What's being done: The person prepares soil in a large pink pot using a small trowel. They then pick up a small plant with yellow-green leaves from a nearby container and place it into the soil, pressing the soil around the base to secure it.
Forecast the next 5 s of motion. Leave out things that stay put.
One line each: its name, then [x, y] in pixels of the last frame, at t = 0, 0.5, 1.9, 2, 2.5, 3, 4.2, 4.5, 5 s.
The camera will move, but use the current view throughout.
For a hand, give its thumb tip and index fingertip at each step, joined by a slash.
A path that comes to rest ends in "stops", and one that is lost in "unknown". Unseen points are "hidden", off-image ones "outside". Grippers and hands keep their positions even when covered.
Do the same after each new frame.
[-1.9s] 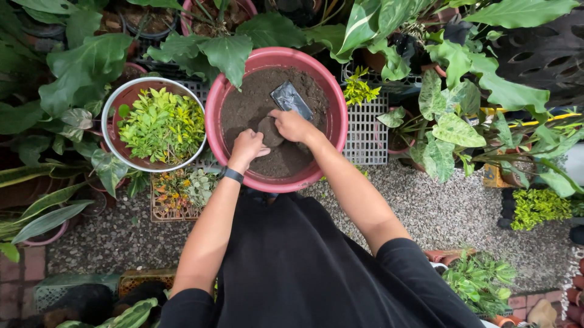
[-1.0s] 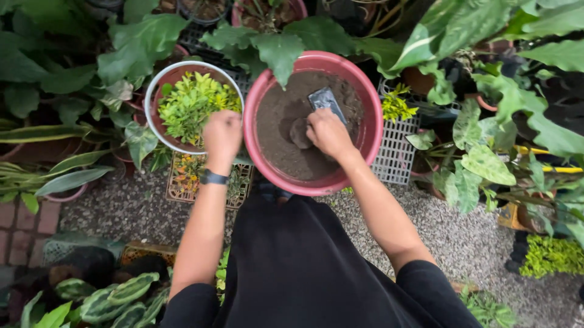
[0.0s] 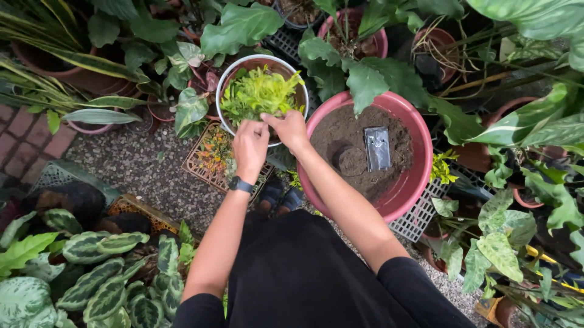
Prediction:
small plant with yellow-green leaves: [271, 93] [314, 120] [376, 163] [375, 163] [362, 171] [354, 172] [347, 166] [348, 165] [353, 166]
left hand: [265, 126]/[261, 131] [314, 143]/[312, 114] [364, 174]/[370, 160] [365, 173]/[371, 162] [349, 167]/[360, 162] [341, 165]/[352, 163] [330, 158]/[330, 156] [326, 162]/[328, 159] [331, 168]/[346, 155]
right hand: [264, 116]/[265, 119] [316, 144]/[317, 128] [374, 171]/[375, 157] [373, 171]/[375, 157] [361, 175]/[364, 165] [355, 173]/[358, 169] [366, 171]/[367, 164] [359, 180]/[362, 171] [359, 183]/[363, 167]

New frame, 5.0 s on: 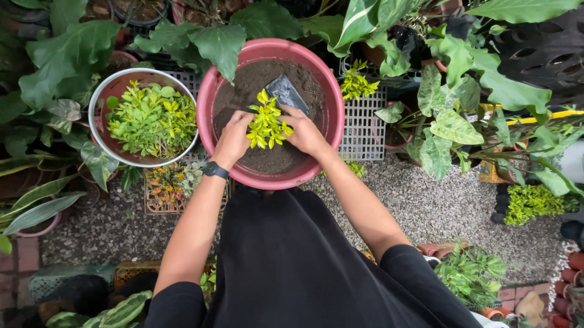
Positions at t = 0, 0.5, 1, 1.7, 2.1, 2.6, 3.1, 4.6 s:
small plant with yellow-green leaves: [266, 122] [268, 126] [269, 128] [269, 124] [269, 123] [268, 122] [271, 122] [274, 135]
left hand: [248, 135]/[254, 115] [248, 134]/[257, 120] [254, 134]/[261, 124] [246, 130]/[250, 123] [250, 131]/[257, 118] [250, 128]/[252, 124] [252, 138]/[258, 119] [259, 140]/[268, 130]
right hand: [282, 135]/[276, 118] [278, 134]/[272, 122] [278, 131]/[268, 119] [294, 131]/[286, 122] [286, 129]/[280, 119] [286, 127]/[275, 117] [282, 121]/[280, 118] [289, 130]/[285, 124]

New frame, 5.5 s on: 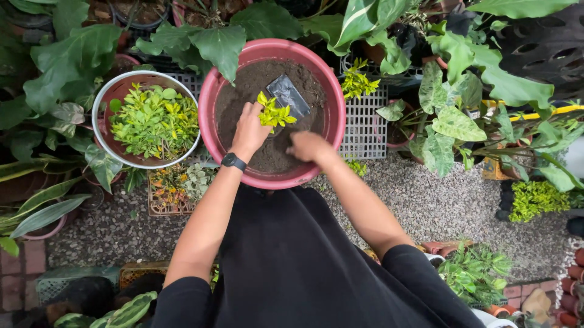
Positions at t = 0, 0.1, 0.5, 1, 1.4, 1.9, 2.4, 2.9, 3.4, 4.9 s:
left hand: [269, 125]/[263, 107] [270, 127]/[264, 106] [270, 128]/[249, 110] [247, 135]/[253, 121] [263, 141]/[258, 128] [269, 129]/[257, 120] [266, 123]/[253, 118] [247, 128]/[247, 114] [245, 133]/[255, 111] [254, 130]/[261, 118]
right hand: [287, 152]/[295, 143] [277, 164]/[286, 147] [280, 169]/[272, 163] [265, 145]/[263, 138] [271, 138]/[271, 133] [276, 147]/[273, 145] [276, 140]/[269, 132] [280, 146]/[278, 143] [284, 135]/[282, 120] [285, 125]/[276, 115]

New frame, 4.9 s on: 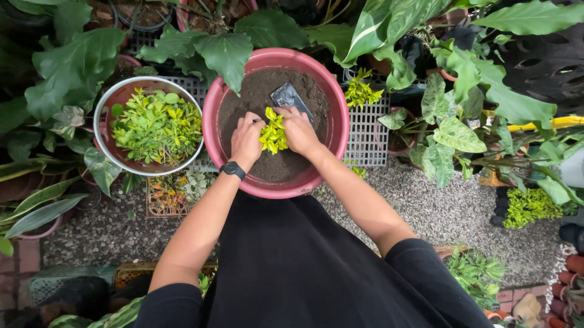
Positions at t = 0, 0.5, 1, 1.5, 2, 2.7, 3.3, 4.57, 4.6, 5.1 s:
small plant with yellow-green leaves: [273, 132] [271, 129] [270, 128] [271, 129] [270, 128] [272, 129] [271, 131] [277, 136] [277, 137] [280, 144]
left hand: [256, 139]/[264, 127] [251, 135]/[259, 124] [251, 134]/[254, 130] [246, 132]/[241, 128] [250, 137]/[247, 134] [246, 133]/[247, 128] [255, 129]/[256, 126] [267, 145]/[272, 131] [265, 146]/[271, 133] [268, 146]/[271, 139]
right hand: [288, 134]/[278, 123] [291, 132]/[284, 123] [289, 136]/[287, 133] [294, 122]/[297, 122] [283, 132]/[287, 128] [297, 124]/[299, 124] [282, 136]/[279, 124] [282, 178]/[277, 174] [285, 176]/[280, 173] [275, 124]/[269, 119]

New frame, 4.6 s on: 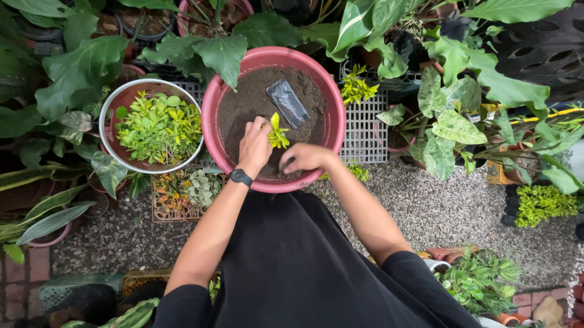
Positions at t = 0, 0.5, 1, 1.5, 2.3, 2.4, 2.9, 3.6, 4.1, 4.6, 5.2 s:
small plant with yellow-green leaves: [277, 133] [280, 140] [279, 121] [273, 129] [279, 112] [279, 111] [275, 111] [269, 126] stops
small soil-filled black nursery bag: hidden [267, 127] hidden hidden [275, 136] [273, 136] [267, 137] hidden hidden hidden hidden
left hand: [266, 142]/[271, 129] [268, 143]/[272, 136] [277, 136]/[271, 115] [255, 148]/[252, 112] [275, 128]/[271, 116] [274, 126]/[272, 116] [275, 123]/[267, 110] [254, 138]/[256, 121] [248, 131]/[256, 119] [252, 138]/[255, 126] [251, 132]/[250, 126]
right hand: [286, 172]/[281, 169] [274, 121]/[269, 116] [293, 126]/[284, 123] [270, 171]/[281, 156] [284, 150]/[281, 145] [277, 143]/[275, 134] [270, 146]/[268, 140] [281, 142]/[285, 135] [284, 131]/[281, 124] [290, 132]/[288, 129] [286, 131]/[293, 134]

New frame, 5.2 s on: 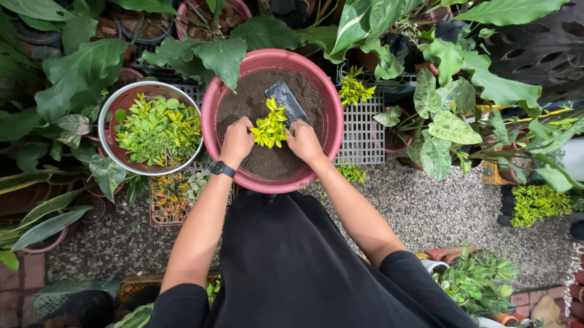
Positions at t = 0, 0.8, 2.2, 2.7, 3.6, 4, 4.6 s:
small plant with yellow-green leaves: [270, 126] [270, 127] [270, 126] [271, 128] [274, 138] stops
left hand: [250, 133]/[249, 127] [254, 135]/[254, 131] [245, 138]/[256, 122] [251, 136]/[260, 126] [261, 144]/[267, 131] [254, 141]/[264, 131] [261, 144]/[265, 128]
right hand: [285, 131]/[292, 134] [286, 134]/[279, 125] [292, 132]/[287, 126] [283, 139]/[277, 122] [281, 138]/[274, 130] [290, 139]/[280, 131] [279, 137]/[274, 131]

